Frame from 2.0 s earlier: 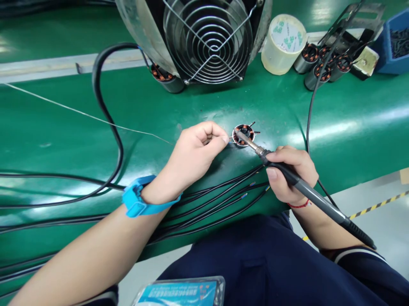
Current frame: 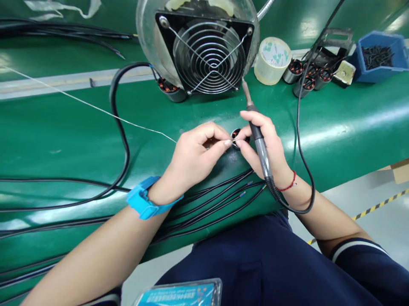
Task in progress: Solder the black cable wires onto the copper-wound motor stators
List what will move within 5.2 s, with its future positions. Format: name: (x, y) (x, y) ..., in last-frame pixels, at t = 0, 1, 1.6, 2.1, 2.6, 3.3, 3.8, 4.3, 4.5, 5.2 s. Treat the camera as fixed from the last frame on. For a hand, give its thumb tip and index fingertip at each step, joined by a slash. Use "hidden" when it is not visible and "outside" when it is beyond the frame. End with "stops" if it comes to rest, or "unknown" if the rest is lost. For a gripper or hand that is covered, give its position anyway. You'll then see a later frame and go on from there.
soldering iron: (259, 142) (265, 135) (268, 136) (305, 177) (301, 179) (299, 175) (286, 143) (267, 133) stops
thin silver solder wire: (158, 133) (163, 137) (174, 131) (177, 131) (180, 132) (180, 133) (178, 132) (178, 132) (177, 128) (176, 119)
black two-lead cable: (102, 184) (106, 184) (129, 180) (137, 178) (144, 176) (144, 177) (140, 179) (140, 180) (138, 179) (131, 181)
left hand: (230, 142)/(228, 147) (237, 141)/(229, 145) (242, 137)/(234, 141) (241, 136)/(235, 142) (242, 135)/(235, 142) (240, 135)/(236, 140) (240, 134)/(235, 139) (237, 134)/(235, 138) (236, 133)/(231, 134) (238, 137)/(237, 139)
right hand: (237, 141)/(237, 116) (248, 136)/(247, 112) (249, 135)/(250, 109) (278, 169)/(279, 155) (274, 170)/(272, 163) (275, 166)/(274, 157) (265, 138)/(260, 119) (250, 137)/(248, 113) (251, 137)/(252, 111) (245, 137)/(246, 114)

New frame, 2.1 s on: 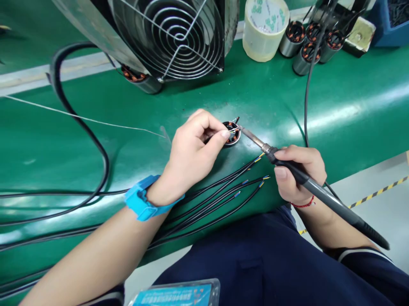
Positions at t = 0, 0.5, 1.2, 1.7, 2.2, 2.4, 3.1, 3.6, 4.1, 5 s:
soldering iron: (307, 181) (301, 183) (299, 179) (283, 135) (260, 123) (263, 126) (260, 128) (260, 129) (291, 148) (293, 185)
thin silver solder wire: (146, 130) (149, 131) (149, 132) (148, 132) (147, 132) (142, 128) (138, 116) (129, 124) (139, 130) (141, 136)
copper-wound motor stator: (231, 133) (231, 133) (231, 133) (231, 133) (231, 133) (229, 133) (229, 135) (224, 142) (227, 145) (227, 145)
black two-lead cable: (96, 194) (104, 192) (105, 192) (102, 194) (102, 195) (95, 197) (88, 199) (80, 202) (86, 197) (95, 196)
left hand: (229, 130)/(224, 138) (231, 128)/(223, 138) (228, 128)/(224, 135) (229, 128)/(223, 133) (225, 127)/(223, 133) (223, 126)/(215, 129) (225, 131)/(224, 133) (217, 133)/(219, 137) (219, 138)/(221, 141) (216, 139)/(218, 140)
right hand: (273, 170)/(273, 154) (268, 171)/(265, 163) (270, 167)/(267, 156) (256, 130)/(248, 106) (242, 130)/(234, 100) (242, 129)/(238, 97) (232, 130)/(227, 102) (234, 131)/(233, 101) (257, 136)/(256, 110) (261, 173)/(255, 167)

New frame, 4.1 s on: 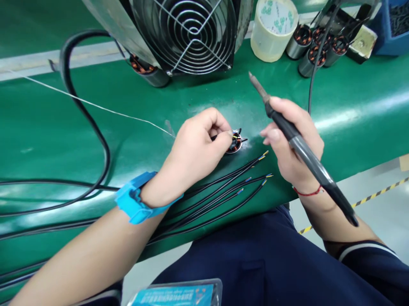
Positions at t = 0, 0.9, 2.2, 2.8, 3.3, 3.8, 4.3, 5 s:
soldering iron: (299, 144) (302, 180) (268, 131) (267, 131) (267, 131) (264, 135) (268, 137) (267, 139)
thin silver solder wire: (148, 122) (149, 128) (144, 121) (146, 117) (140, 124) (131, 124) (128, 125) (148, 124)
black two-lead cable: (93, 185) (102, 186) (79, 188) (76, 187) (64, 201) (47, 206) (45, 204) (81, 186)
left hand: (225, 134)/(227, 137) (221, 135)/(224, 136) (229, 134)/(225, 140) (234, 138)/(229, 144) (233, 135)/(226, 137) (232, 131)/(227, 132) stops
right hand: (266, 133)/(267, 107) (269, 169)/(264, 162) (239, 142)/(238, 113) (236, 138)/(239, 106) (240, 136)/(239, 102) (249, 139)/(242, 112) (246, 134)/(250, 106) (243, 136)/(237, 108)

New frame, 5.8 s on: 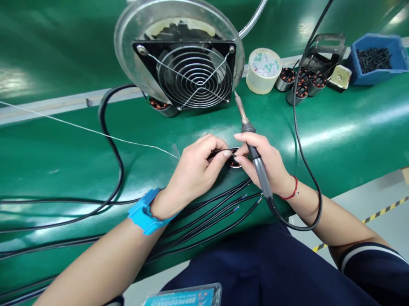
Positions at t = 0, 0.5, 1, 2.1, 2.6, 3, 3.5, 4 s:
soldering iron: (257, 160) (258, 158) (254, 169) (256, 164) (256, 158) (265, 152) (255, 155) (251, 158)
thin silver solder wire: (156, 147) (152, 150) (155, 134) (153, 143) (150, 143) (141, 138) stops
copper-wound motor stator: (236, 159) (235, 157) (231, 177) (233, 166) (235, 161) (238, 149) (234, 146) (234, 146)
black two-lead cable: (105, 202) (82, 224) hidden hidden hidden (89, 231) hidden (85, 260)
left hand: (224, 150)/(224, 158) (228, 153)/(227, 158) (230, 172)/(237, 177) (227, 161)/(228, 167) (226, 157)/(226, 164) (219, 148)/(225, 147) (221, 154)/(218, 160) (226, 153)/(228, 154)
right hand: (235, 158)/(231, 139) (239, 158)/(237, 134) (233, 172)/(221, 156) (235, 167)/(228, 147) (235, 165)/(232, 135) (240, 153)/(241, 128) (239, 152)/(234, 135) (237, 155)/(231, 137)

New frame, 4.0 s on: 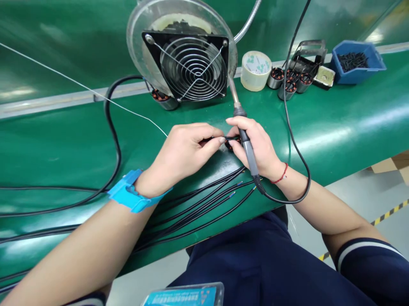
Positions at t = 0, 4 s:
thin silver solder wire: (146, 119) (109, 168)
black two-lead cable: (89, 190) outside
left hand: (222, 137)/(225, 142) (113, 150)/(108, 162)

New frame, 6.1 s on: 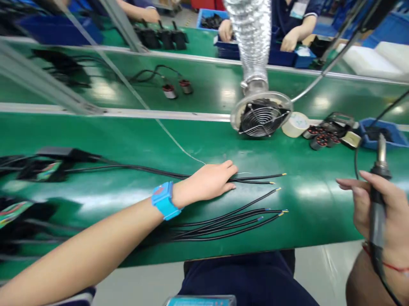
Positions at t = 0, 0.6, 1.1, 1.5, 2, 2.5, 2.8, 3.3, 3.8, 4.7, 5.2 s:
soldering iron: (378, 208) (318, 152) (281, 175) (280, 177) (280, 170) (287, 176) (284, 171) (286, 175) (284, 172) (278, 163) (270, 174)
thin silver solder wire: (182, 149) (199, 153) (192, 149) (198, 140) (211, 141) (200, 149) (190, 156) (188, 148) (190, 145) (191, 144) (203, 142)
copper-wound motor stator: hidden (318, 142) (268, 169) (262, 175) (260, 171) stops
black two-lead cable: (150, 170) (171, 176) (155, 172) stops
left hand: (232, 186)/(232, 176) (238, 193)/(238, 198) (246, 175)/(243, 181) (260, 155)/(258, 161) (258, 164)/(255, 168) (257, 163)/(246, 169) (245, 169)/(241, 175) (245, 170)/(242, 177) (244, 170)/(243, 176) (244, 170)/(242, 175) (254, 170)/(248, 176)
right hand: (349, 188)/(355, 172) (318, 149)/(318, 139) (274, 177)/(268, 169) (261, 187)/(270, 168) (268, 176)/(270, 160) (271, 171)/(275, 161) (267, 168)/(273, 157) (271, 173)/(277, 162) (264, 169)/(270, 157) (264, 160)/(270, 149) (254, 179)/(261, 160)

